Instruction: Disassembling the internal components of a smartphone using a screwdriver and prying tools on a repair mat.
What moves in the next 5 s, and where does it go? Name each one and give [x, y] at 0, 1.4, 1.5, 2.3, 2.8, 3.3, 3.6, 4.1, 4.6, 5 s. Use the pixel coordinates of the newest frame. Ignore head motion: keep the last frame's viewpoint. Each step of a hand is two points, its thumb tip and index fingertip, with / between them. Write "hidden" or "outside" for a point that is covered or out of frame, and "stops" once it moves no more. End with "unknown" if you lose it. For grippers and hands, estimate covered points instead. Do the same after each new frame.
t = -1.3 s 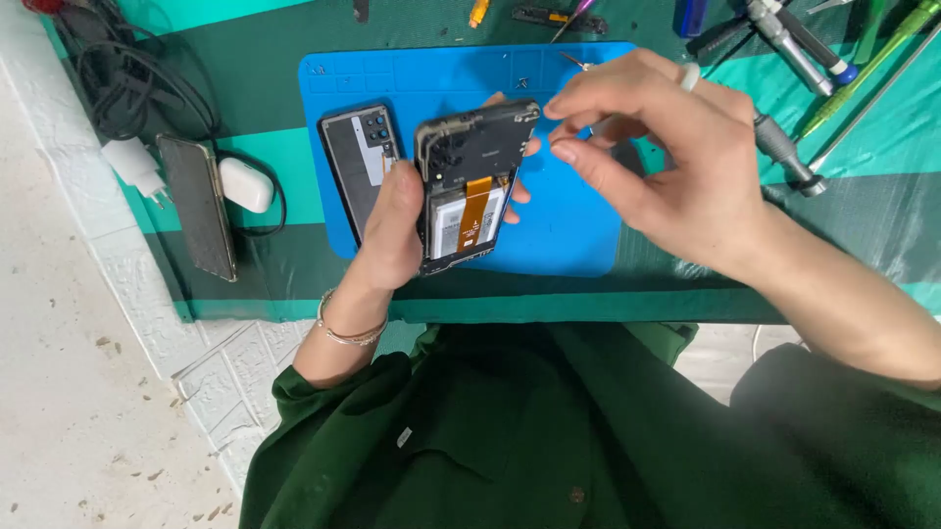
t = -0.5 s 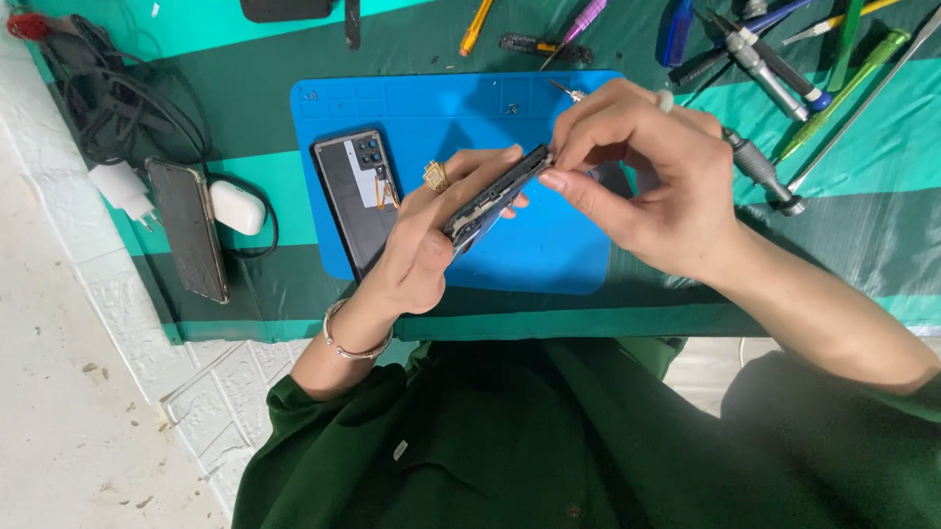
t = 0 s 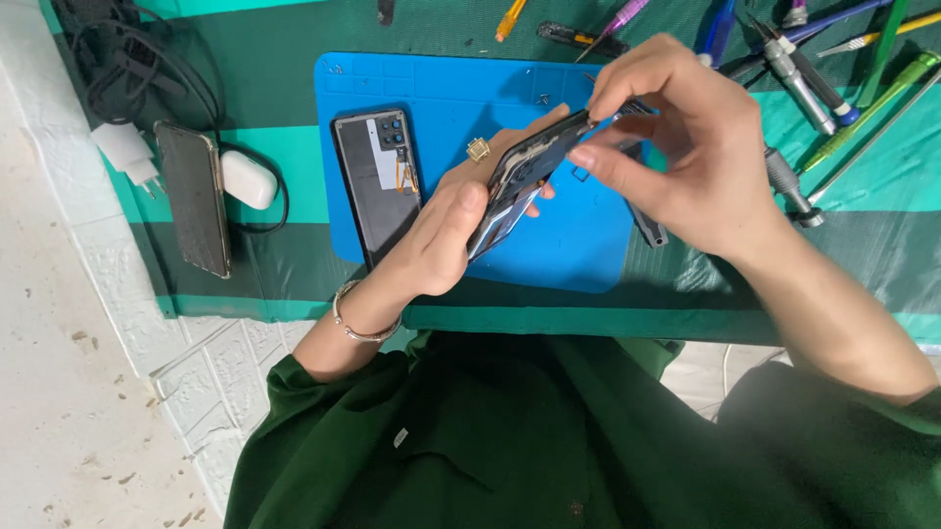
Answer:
opened smartphone chassis: [522, 179] [514, 188] [513, 187] [515, 195] [516, 190] [509, 182] [522, 170] [528, 175] [494, 187] [494, 187]
black motherboard cover with copper-lined underside: [537, 153] [531, 146] [529, 142] [531, 149] [526, 142] [523, 135] [534, 155] [541, 167] [536, 148] [527, 134]
left hand: [476, 189]/[557, 121] [479, 167]/[537, 175] [472, 167]/[531, 175] [466, 157]/[544, 168] [471, 163]/[550, 175] [466, 164]/[542, 167] [496, 191]/[532, 98] [502, 204]/[526, 117] [482, 169]/[520, 96] [485, 166]/[523, 103]
right hand: [581, 156]/[601, 114] [524, 166]/[561, 108] [522, 166]/[554, 105] [538, 182]/[569, 117] [540, 155]/[567, 102] [531, 174]/[558, 119] [527, 200]/[550, 143] [536, 209]/[554, 165] [534, 165]/[554, 137] [539, 149]/[559, 124]

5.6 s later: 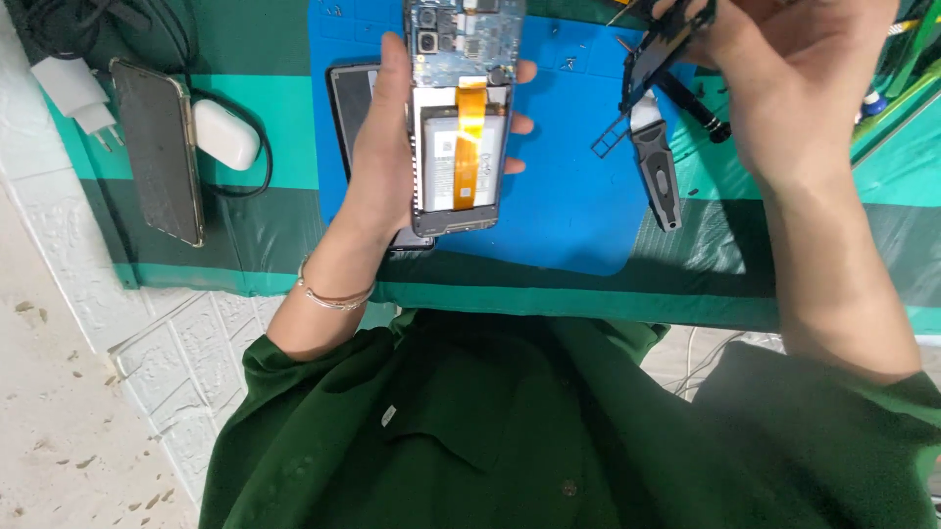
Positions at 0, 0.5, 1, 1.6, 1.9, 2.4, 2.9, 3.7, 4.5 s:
opened smartphone chassis: [462, 106] [431, 94] [420, 92] [390, 80] [410, 92] [392, 77] [391, 86] [386, 84] [288, 47]
black motherboard cover with copper-lined underside: [662, 47] [551, 88] [548, 101] [546, 101] [543, 109] [551, 110] [548, 112] [536, 136] [744, 26]
white phone battery: [462, 160] [431, 150] [421, 151] [400, 138] [414, 147] [401, 135] [399, 139] [394, 138] [331, 97]
left hand: [391, 65]/[506, 44] [345, 55]/[468, 27] [329, 51]/[460, 18] [288, 40]/[433, 6] [322, 38]/[450, 17] [307, 31]/[440, 12] [300, 47]/[421, 14] [293, 40]/[421, 7] [176, 48]/outside
right hand: [702, 25]/outside [609, 72]/[609, 81] [620, 99]/[638, 54] [562, 147]/[601, 74] [572, 143]/[599, 79] [598, 131]/[600, 72] [602, 145]/[602, 70] [584, 170]/[582, 124] [665, 115]/[708, 97]

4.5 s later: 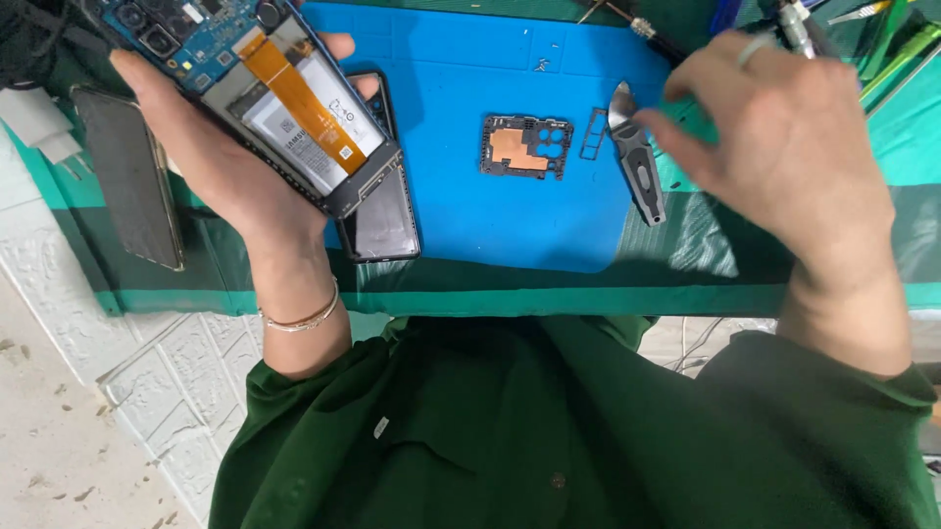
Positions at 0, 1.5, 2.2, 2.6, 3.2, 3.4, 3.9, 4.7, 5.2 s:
opened smartphone chassis: [257, 81] [536, 183] [527, 186] [204, 79] [233, 96] [320, 96] [437, 134] [493, 183] [498, 189]
black motherboard cover with copper-lined underside: [525, 147] [525, 147] [525, 147] [525, 147] [525, 147] [730, 27] [755, 29] [512, 115] [526, 122]
white phone battery: [306, 128] [517, 235] [513, 232] [254, 133] [276, 157] [354, 165] [444, 186] [486, 222] [491, 231]
left hand: [140, 96]/outside [475, 125]/[580, 122] [502, 142]/[572, 127] [92, 54]/[237, 17] [105, 56]/outside [240, 57]/outside [410, 77]/[473, 33] [436, 116]/[542, 121] [455, 124]/[550, 127]
right hand: [645, 116]/[687, 97] [591, 183]/[634, 88] [553, 187]/[593, 89] [689, 65]/[708, 26] [784, 17]/outside [728, 79]/outside [762, 61]/outside [483, 178]/[485, 95] [493, 186]/[505, 109]

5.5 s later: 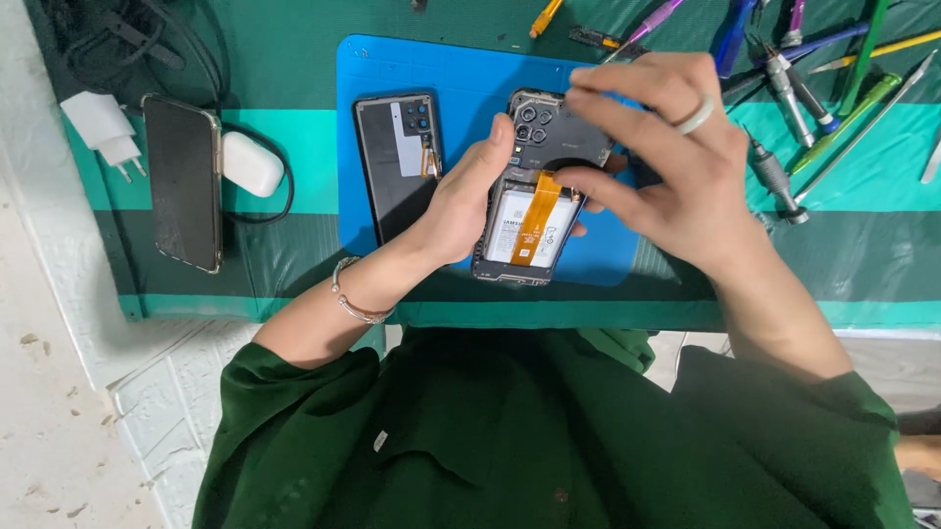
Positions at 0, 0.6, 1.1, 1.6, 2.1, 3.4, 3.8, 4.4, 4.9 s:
opened smartphone chassis: [540, 187] [547, 186] [552, 195] [541, 214] [545, 183] [506, 349] [502, 355] [523, 309] [543, 314]
black motherboard cover with copper-lined underside: [559, 135] [556, 143] [561, 171] [551, 194] [551, 134] [526, 296] [511, 297] [529, 292] [544, 294]
white phone battery: [529, 229] [540, 224] [542, 224] [529, 240] [542, 222] [500, 386] [496, 391] hidden hidden
left hand: [502, 128]/[586, 145] [500, 147]/[557, 131] [518, 191]/[578, 125] [501, 202]/[568, 155] [489, 113]/[559, 63] [511, 314]/[555, 241] [465, 322]/[540, 240] [506, 353]/[545, 241] [546, 312]/[574, 285]
right hand: [558, 184]/[576, 103] [595, 162]/[589, 94] [607, 173]/[590, 148] [587, 204]/[580, 187] [581, 131]/[607, 57] [519, 327]/[545, 263] [507, 331]/[526, 273] [518, 344]/[540, 304] [549, 335]/[568, 309]

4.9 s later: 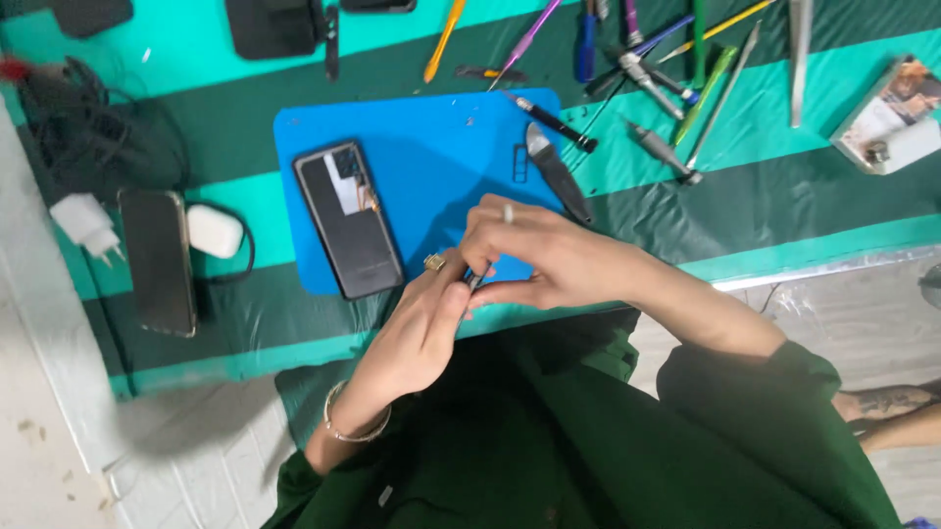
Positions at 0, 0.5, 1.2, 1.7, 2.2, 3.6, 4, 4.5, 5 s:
opened smartphone chassis: [468, 287] [465, 301] [441, 258] [441, 265] [429, 213] [480, 196] [473, 187] [468, 189] [465, 181]
black motherboard cover with copper-lined underside: [473, 275] [476, 260] [617, 78] [631, 86] stops
black motherboard cover with white sticker: hidden hidden hidden hidden outside [473, 139] [463, 143] [531, 89] hidden
white phone battery: hidden hidden [442, 287] [439, 291] [431, 250] [479, 228] [473, 217] [467, 222] [464, 215]
left hand: [463, 280]/[500, 263] [467, 247]/[499, 247] [388, 209]/[461, 167] [393, 214]/[464, 179] [359, 147]/[445, 98] [486, 166]/[509, 133] [494, 172]/[507, 119] [416, 130]/[500, 115] [407, 124]/[493, 104]
right hand: [475, 303]/[486, 277] [476, 283]/[490, 250] [611, 42]/[614, 27] unknown

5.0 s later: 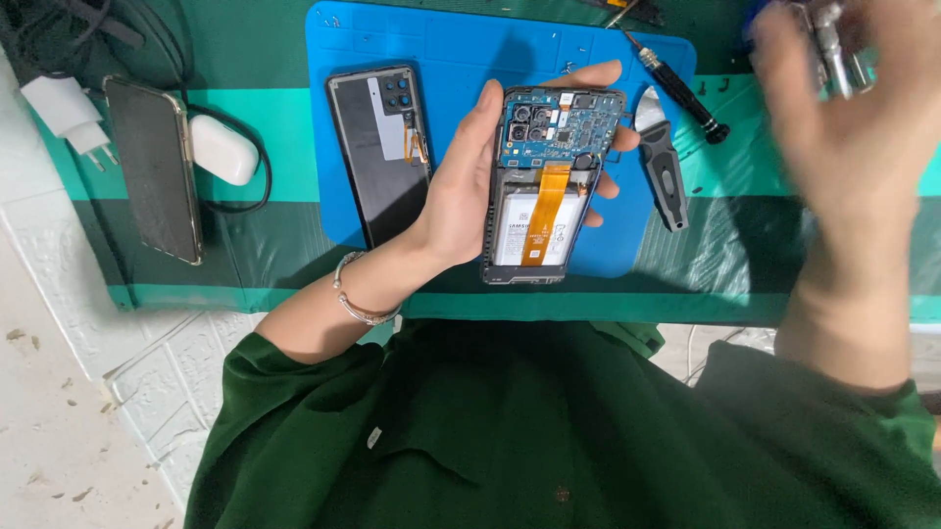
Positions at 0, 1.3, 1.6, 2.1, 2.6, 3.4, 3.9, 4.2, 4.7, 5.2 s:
opened smartphone chassis: [547, 182] [512, 146] [516, 149] [520, 152] [439, 110] [506, 167] [542, 189] [539, 183] [539, 184] [549, 188]
white phone battery: [537, 228] [513, 197] [518, 195] [528, 201] [606, 231] [583, 224] stops
left hand: [490, 96]/[608, 74] [431, 74]/[546, 28] [437, 76]/[552, 29] [450, 102]/[552, 42] [332, 72]/[485, 37] [434, 78]/[546, 50] [492, 112]/[584, 87] [483, 101]/[582, 81] [481, 102]/[590, 93] [484, 126]/[580, 81]
right hand: [776, 16]/[813, 4] [606, 323]/[597, 300] [555, 218]/[551, 143] [543, 224]/[552, 167] [641, 241]/[648, 208] [603, 182]/[607, 138] [560, 224]/[559, 193] [541, 259]/[537, 234] [599, 201]/[580, 188] [565, 199]/[611, 112]

